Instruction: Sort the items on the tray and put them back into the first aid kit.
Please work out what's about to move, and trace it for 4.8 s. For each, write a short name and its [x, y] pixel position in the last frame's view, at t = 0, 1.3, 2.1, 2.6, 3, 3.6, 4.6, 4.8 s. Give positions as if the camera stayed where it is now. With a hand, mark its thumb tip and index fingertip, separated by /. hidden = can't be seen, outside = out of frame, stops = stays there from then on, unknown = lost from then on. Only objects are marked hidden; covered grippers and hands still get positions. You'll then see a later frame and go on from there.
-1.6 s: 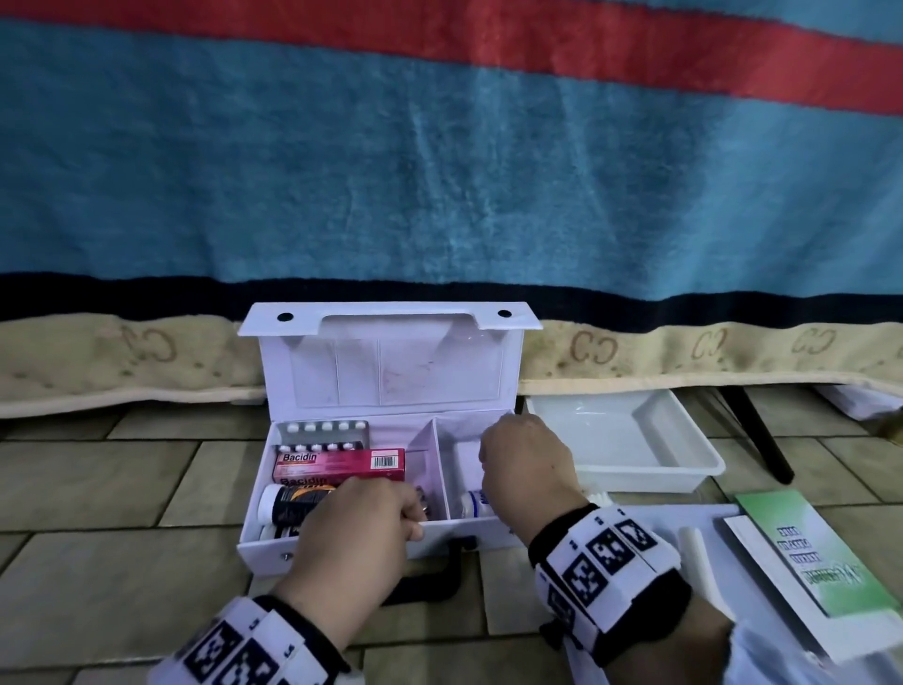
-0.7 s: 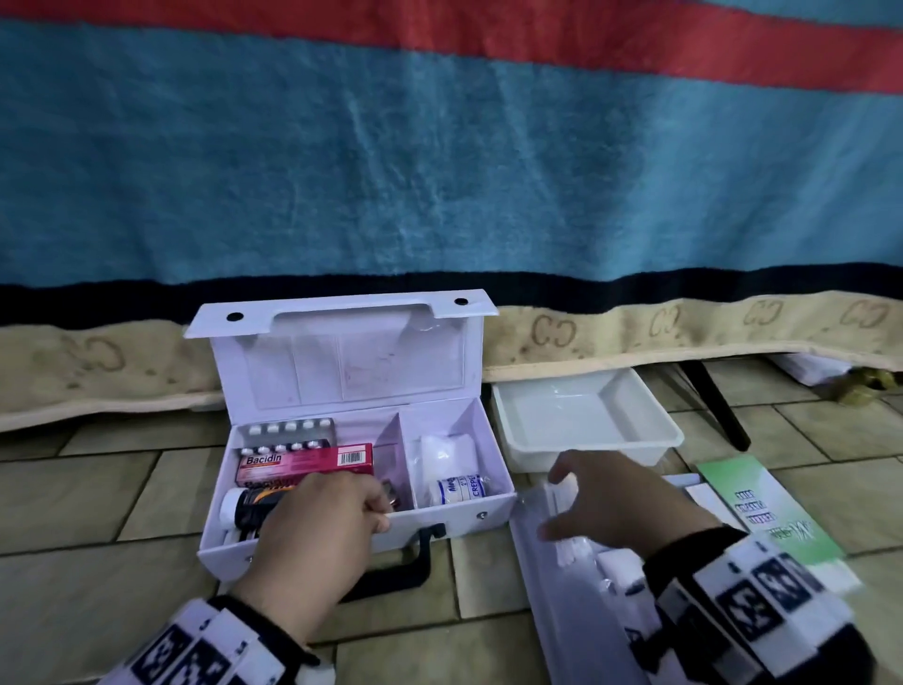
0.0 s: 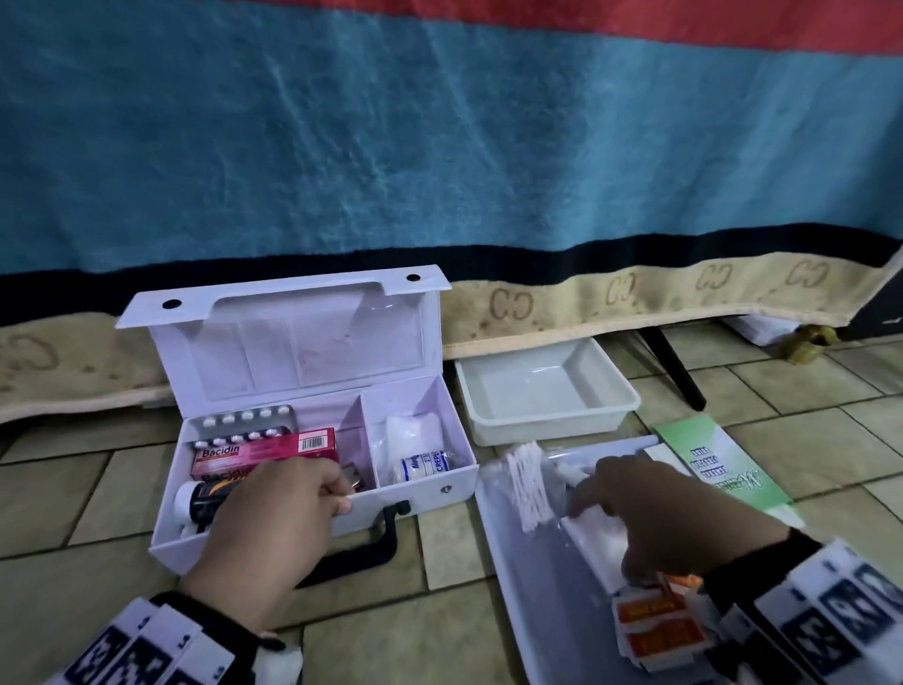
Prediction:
square white gauze packet: [600, 544] [451, 345] [394, 428] [387, 426] [390, 435] stops
small white gauze roll: [571, 477] [571, 477] hidden hidden hidden [558, 482] [387, 456] hidden
long white bandage roll: [614, 492] [614, 492] [614, 492] [614, 492] [614, 492] [614, 492] [614, 492] [586, 479]
left hand: [353, 495]/[352, 510] [354, 486]/[356, 485] [340, 483]/[357, 472] [342, 482]/[356, 478] [342, 483]/[357, 477] [352, 486]/[352, 496] [347, 483]/[355, 484] [349, 483]/[356, 485]
right hand: [618, 552]/[558, 501] [465, 367]/[485, 315] [432, 414]/[436, 387] [421, 453]/[403, 454] [439, 417]/[398, 396] [572, 497]/[572, 470] [418, 445]/[406, 444] [488, 396]/[481, 393]

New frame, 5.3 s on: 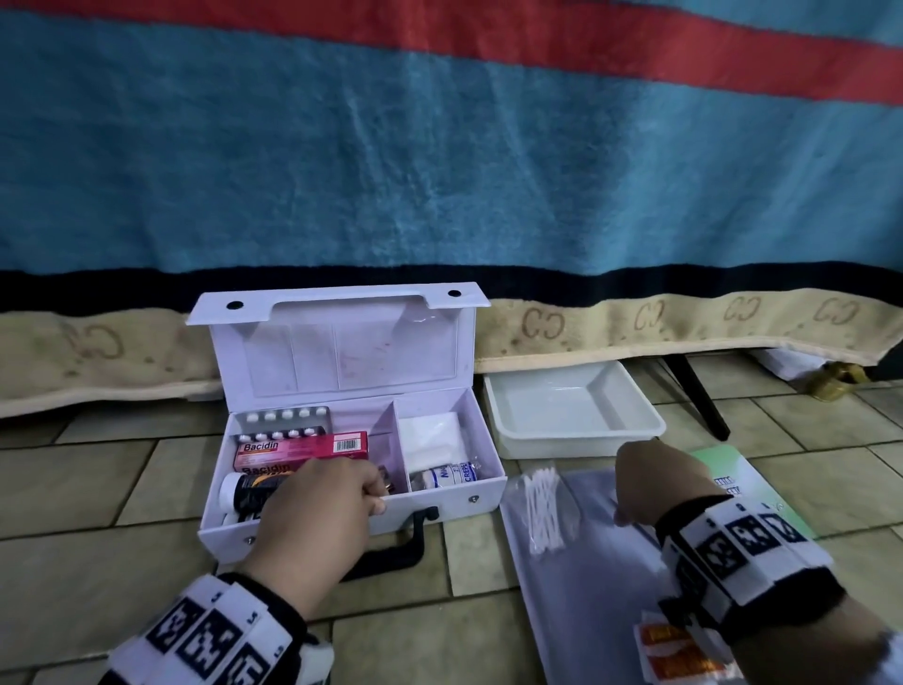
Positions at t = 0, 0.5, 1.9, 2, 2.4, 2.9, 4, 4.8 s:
long white bandage roll: [548, 460] [482, 421] [466, 436] [466, 436] [466, 436] [466, 436] [466, 436] hidden
bag of cotton swabs: [543, 510] [543, 510] [530, 514] [529, 511] [522, 416] [416, 430] [434, 429] [434, 429]
orange plaster strip: [677, 651] [677, 651] [677, 651] [677, 651] [677, 651] [677, 651] [677, 651] [610, 528]
pile of orange plasters: hidden hidden hidden hidden hidden hidden [742, 610] [653, 534]
left hand: [384, 486]/[393, 491] [383, 481]/[391, 482] [385, 491]/[386, 501] [387, 490]/[391, 499] [383, 484]/[389, 488] [380, 482]/[389, 482] [455, 492]/[454, 482] [662, 630]/[655, 555]
right hand: [625, 508]/[630, 483] [470, 403]/[489, 392] [536, 557]/[545, 505] [524, 541]/[548, 502] [536, 435]/[531, 412] [451, 409]/[409, 407] [694, 445]/[685, 421] [704, 612]/[657, 576]

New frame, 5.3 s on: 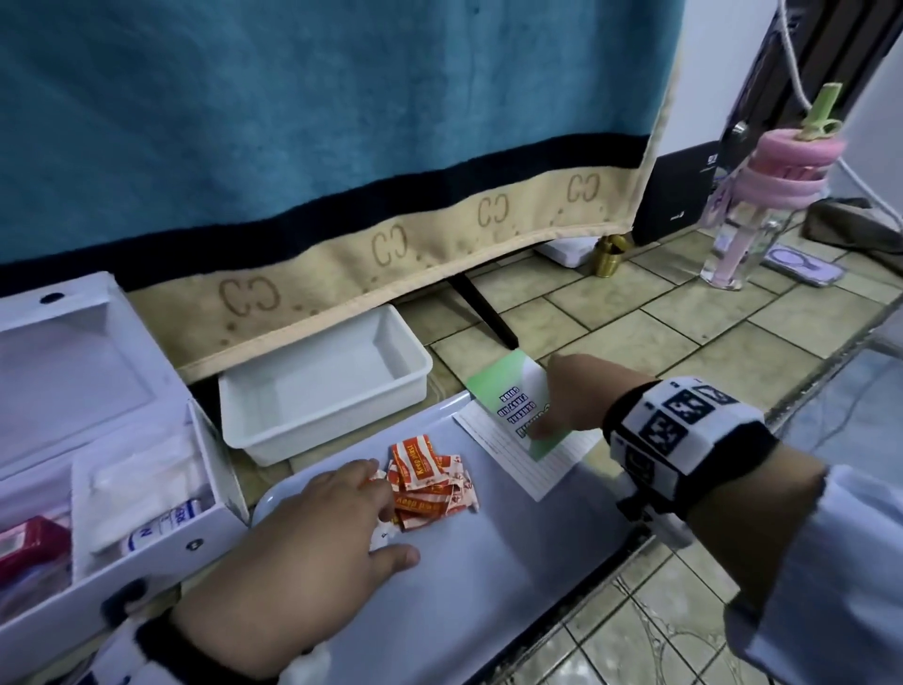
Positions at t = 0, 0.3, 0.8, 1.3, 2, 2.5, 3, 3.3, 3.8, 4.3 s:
green first aid guide: [522, 403] [529, 391] [197, 350] outside outside outside outside outside outside outside
white printed checklist card: [519, 449] [530, 446] [137, 436] outside outside outside outside outside outside outside
orange plaster strip: [385, 501] [367, 506] [348, 506] stops
left hand: [431, 538]/[411, 507] [415, 504]/[391, 489] [128, 445]/[114, 433] outside outside outside outside outside outside outside
right hand: [526, 436]/[553, 390] [541, 408]/[563, 385] [231, 369]/[224, 363] outside outside outside outside outside outside outside

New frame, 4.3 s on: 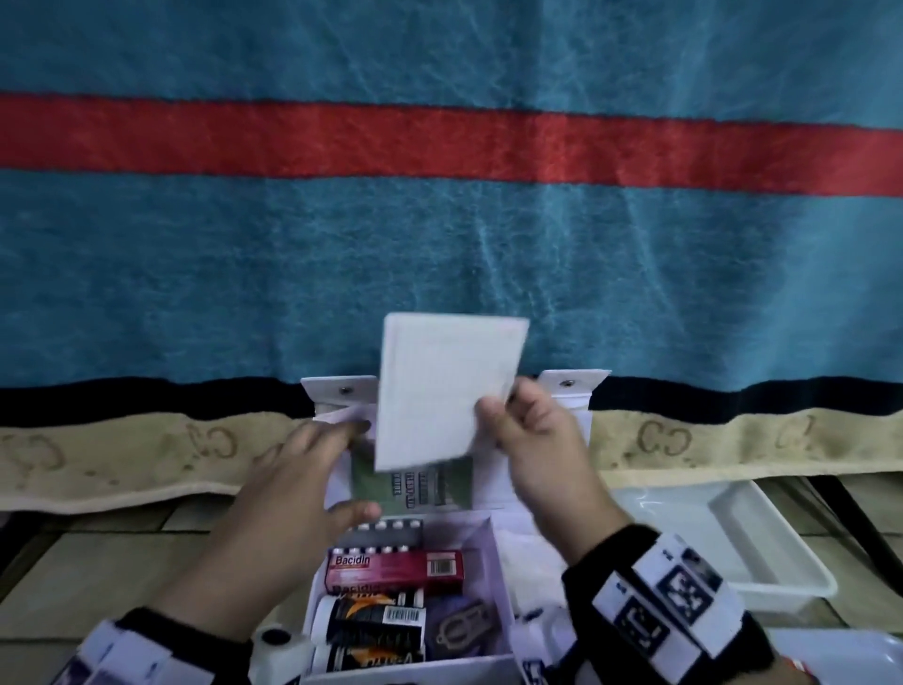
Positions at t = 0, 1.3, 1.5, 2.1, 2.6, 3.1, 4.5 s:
white printed checklist card: [446, 390] [514, 463] stops
orange plaster strip: outside outside outside outside [668, 629] [476, 405] [453, 474]
left hand: [382, 500]/[375, 422] [393, 479]/[384, 411] [410, 483]/[407, 408] outside/[430, 677] [394, 673]/[399, 683] [400, 660]/[391, 683] [402, 655]/[390, 676]
right hand: [478, 403]/[466, 396] [574, 408]/[548, 403] [709, 451]/[694, 448] outside/[715, 663] [658, 592]/[668, 595] [495, 390]/[483, 391] [459, 450]/[443, 447]

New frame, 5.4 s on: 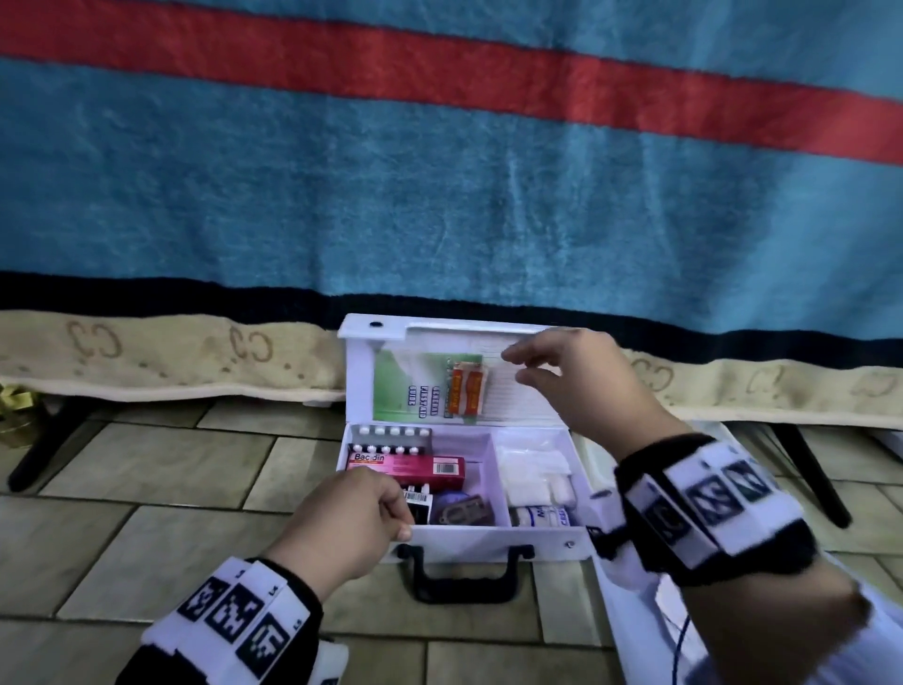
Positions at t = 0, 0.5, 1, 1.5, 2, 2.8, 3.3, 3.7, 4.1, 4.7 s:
orange plaster strip: hidden [743, 588] [738, 574] [686, 486] [529, 327] [506, 328] [502, 355] [500, 371] [499, 382] [505, 387]
left hand: [408, 526]/[403, 536] [434, 525]/[430, 536] [450, 534]/[439, 534] [449, 527]/[439, 532] [435, 520]/[427, 508] [437, 519]/[437, 522] [433, 510]/[441, 526] [437, 511]/[443, 520] [436, 511]/[441, 522] [438, 514]/[436, 526]
right hand: [514, 372]/[501, 355] [790, 643]/[776, 611] [748, 579]/[759, 577] [689, 522]/[712, 512] [520, 336]/[514, 342] [514, 322]/[505, 320] [504, 345]/[499, 350] [508, 355]/[500, 367] [513, 361]/[503, 379] [507, 372]/[524, 381]

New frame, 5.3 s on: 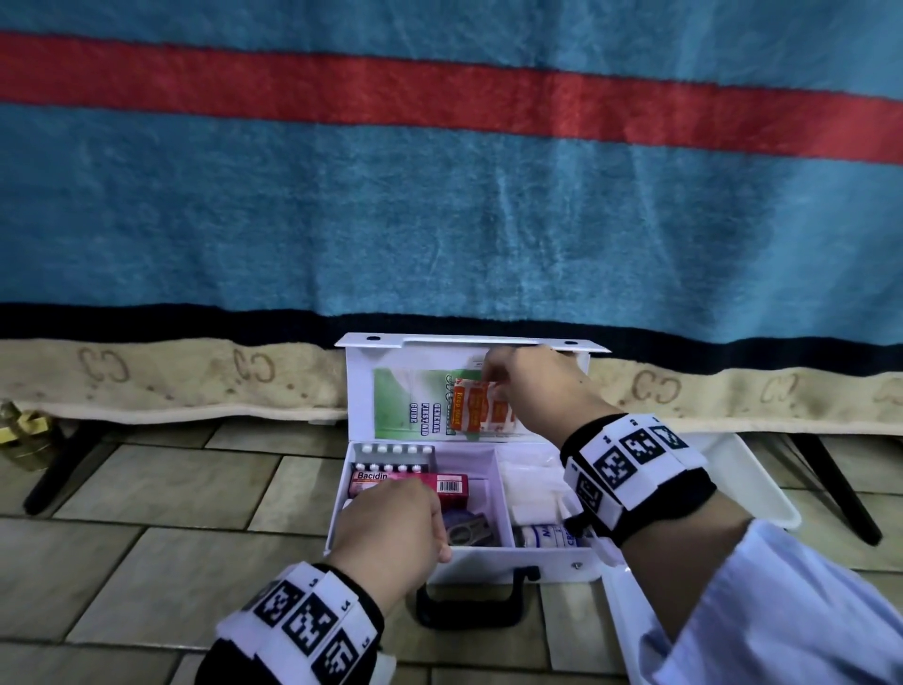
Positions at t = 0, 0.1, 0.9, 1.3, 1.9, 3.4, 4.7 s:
orange plaster strip: [766, 624] [766, 624] [766, 624] [766, 624] [785, 629] [544, 343] [524, 406]
right hand: [502, 385]/[482, 379] [496, 387]/[478, 382] [811, 652]/[800, 611] [796, 635]/[789, 606] [818, 622]/[774, 634] [565, 334]/[552, 333] [532, 382]/[524, 382]

